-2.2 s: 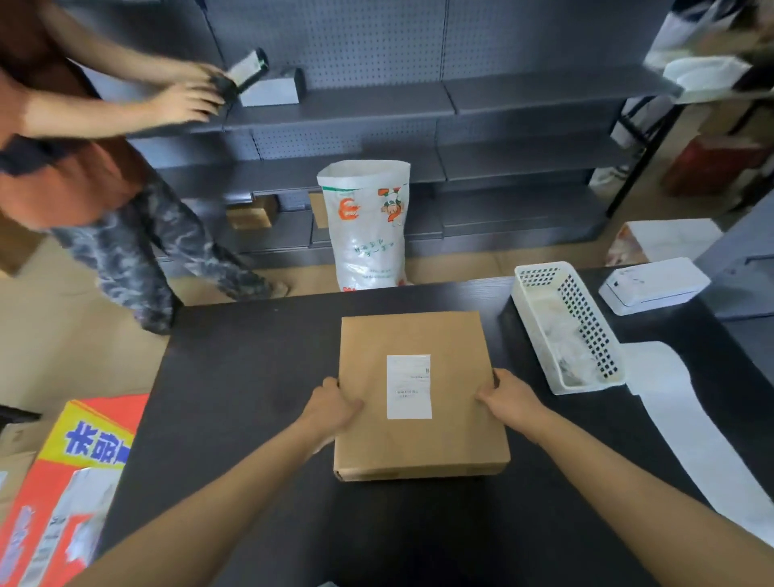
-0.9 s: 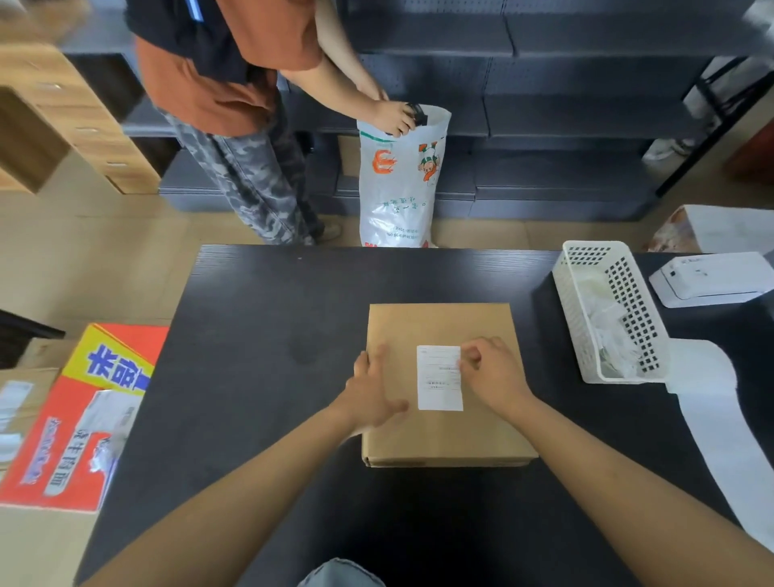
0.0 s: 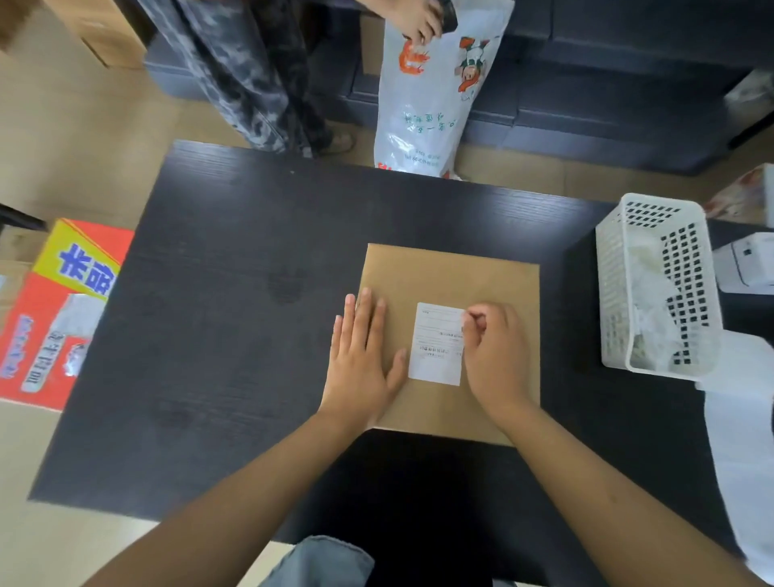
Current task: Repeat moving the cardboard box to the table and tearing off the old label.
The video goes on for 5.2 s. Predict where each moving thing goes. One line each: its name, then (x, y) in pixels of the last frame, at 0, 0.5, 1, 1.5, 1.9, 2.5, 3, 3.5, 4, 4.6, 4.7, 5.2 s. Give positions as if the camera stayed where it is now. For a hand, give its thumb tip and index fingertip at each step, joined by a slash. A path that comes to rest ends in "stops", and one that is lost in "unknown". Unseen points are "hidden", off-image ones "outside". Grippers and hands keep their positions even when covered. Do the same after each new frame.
left hand: (401, 347)/(376, 297) (402, 347)/(377, 297) (402, 347)/(377, 297) (403, 348)/(379, 297) (403, 348)/(379, 297) (404, 347)/(380, 295) (405, 347)/(382, 296) (406, 346)/(382, 295) (404, 347)/(381, 296) (403, 348)/(381, 297) (404, 348)/(387, 296) (395, 337)/(394, 295)
right hand: (470, 316)/(467, 316) (471, 316)/(469, 314) (471, 314)/(470, 312) (470, 315)/(469, 313) (476, 310)/(472, 312) (474, 315)/(471, 315) (472, 314)/(468, 314) (472, 310)/(472, 310) (469, 318)/(470, 315) (464, 313)/(460, 313) (464, 312)/(458, 313) (464, 337)/(459, 342)

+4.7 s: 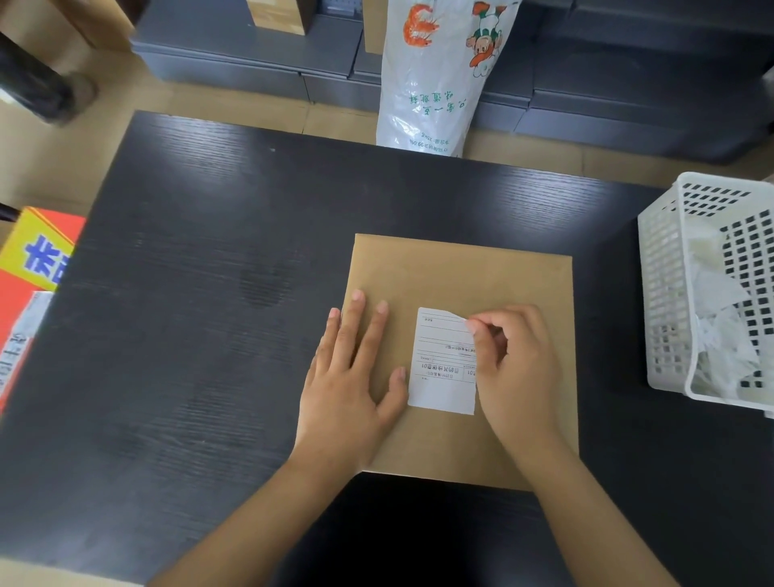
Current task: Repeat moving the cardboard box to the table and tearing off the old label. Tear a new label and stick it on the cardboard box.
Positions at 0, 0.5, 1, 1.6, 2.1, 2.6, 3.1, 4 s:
flat brown cardboard box: (461, 359) (461, 359) (461, 359) (455, 359) (453, 367) (434, 356) stops
old narrow white label: (444, 361) (442, 378) (569, 302) (569, 341) (753, 375) (754, 345) (762, 349) hidden
left hand: (401, 368)/(380, 301) (390, 354)/(389, 300) (394, 356)/(390, 301) (393, 354)/(382, 301) (452, 342)/(458, 299) (683, 371)/(660, 343) (749, 389)/(708, 377) outside
right hand: (479, 322)/(471, 323) (481, 358)/(473, 364) (637, 275)/(629, 275) (597, 319)/(585, 311) (750, 389)/(748, 382) (753, 354)/(743, 355) (761, 369)/(759, 336) outside

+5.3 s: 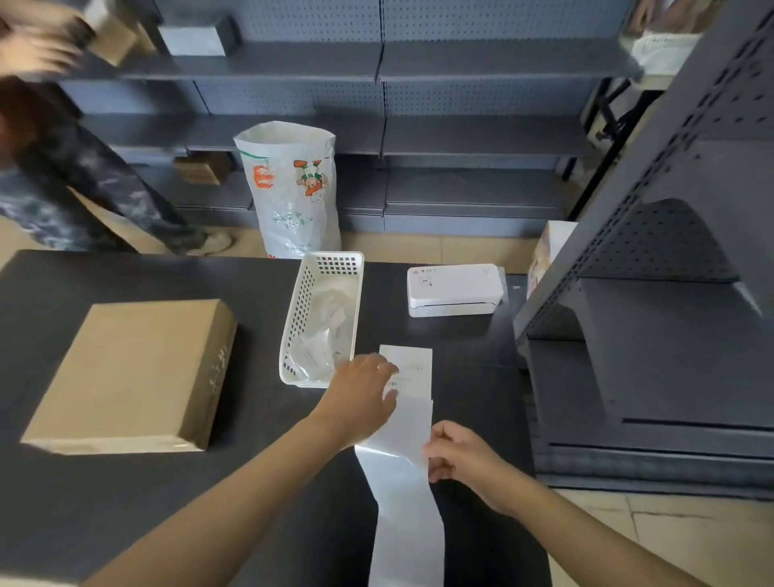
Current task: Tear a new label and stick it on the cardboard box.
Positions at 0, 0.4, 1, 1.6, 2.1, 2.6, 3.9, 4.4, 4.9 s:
long white label backing strip: (403, 472) (397, 499) (398, 481) (394, 484) (402, 488) (406, 480) (397, 484) (398, 447) (398, 447)
new square printed shipping label: hidden (397, 436) (397, 436) (399, 425) (403, 421) (401, 413) (424, 399) (360, 397) (164, 412)
left hand: (397, 383)/(400, 360) (400, 483)/(404, 466) (392, 478)/(399, 464) (414, 451)/(414, 441) (411, 440)/(410, 438) (390, 387)/(386, 393) (420, 416)/(423, 402) (332, 393)/(318, 374) (115, 405)/(122, 418)
right hand: (417, 448)/(416, 446) (409, 520)/(412, 501) (411, 473)/(437, 454) (409, 470)/(405, 465) (409, 456)/(404, 454) (432, 474)/(423, 465) (429, 395)/(432, 395) (399, 386)/(398, 379) (207, 399)/(215, 384)

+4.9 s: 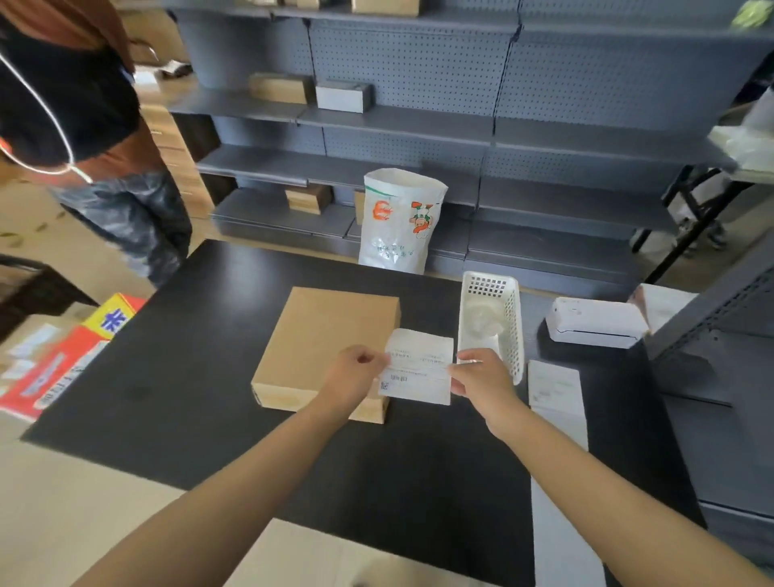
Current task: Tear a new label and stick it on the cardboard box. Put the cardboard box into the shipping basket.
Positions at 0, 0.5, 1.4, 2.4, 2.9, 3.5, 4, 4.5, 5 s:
flat brown cardboard box: (329, 351) (329, 351) (329, 351) (329, 351) (329, 351) (331, 347) (337, 322) (359, 289) (499, 412)
new square printed shipping label: (417, 367) (342, 333) (334, 337) (330, 336) (329, 337) (336, 342) (344, 312) (371, 273) (527, 394)
left hand: (385, 353)/(384, 366) (312, 323)/(310, 334) (309, 320)/(308, 329) (320, 333)/(325, 307) (317, 335)/(316, 307) (293, 324)/(272, 320) (299, 292)/(286, 295) (324, 249)/(313, 257) (483, 331)/(469, 332)
right hand: (448, 363)/(455, 352) (372, 326)/(373, 319) (356, 334)/(359, 328) (331, 335)/(348, 308) (332, 336)/(350, 308) (372, 340)/(400, 346) (383, 312)/(400, 326) (416, 280)/(430, 299) (591, 464)/(581, 492)

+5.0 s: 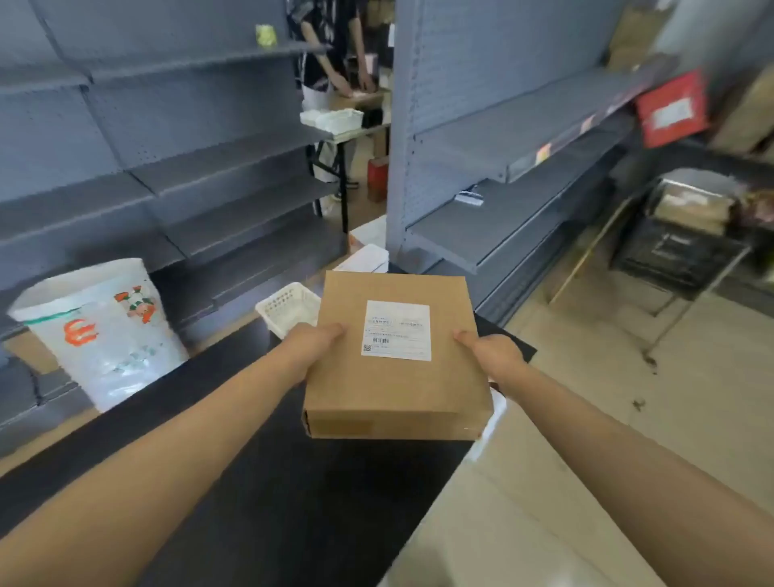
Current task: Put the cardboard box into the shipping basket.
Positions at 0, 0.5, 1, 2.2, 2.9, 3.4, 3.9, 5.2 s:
flat brown cardboard box: (397, 355) (728, 399) (741, 333) (728, 216) (715, 193) (717, 190) (706, 202) (684, 233)
new square printed shipping label: (397, 330) (733, 374) (745, 317) (726, 212) (710, 194) (711, 196) (700, 212) hidden
left hand: (343, 320)/(329, 332) (690, 338)/(660, 346) (710, 286)/(689, 295) (708, 192)/(692, 204) (696, 177)/(679, 184) (695, 181)/(677, 181) (683, 193)/(669, 195) (665, 220)/(652, 225)
right hand: (455, 328)/(462, 347) outside outside (770, 212)/(768, 232) (744, 192)/(743, 205) (745, 194)/(749, 201) (746, 218)/(742, 220) (712, 240)/(711, 248)

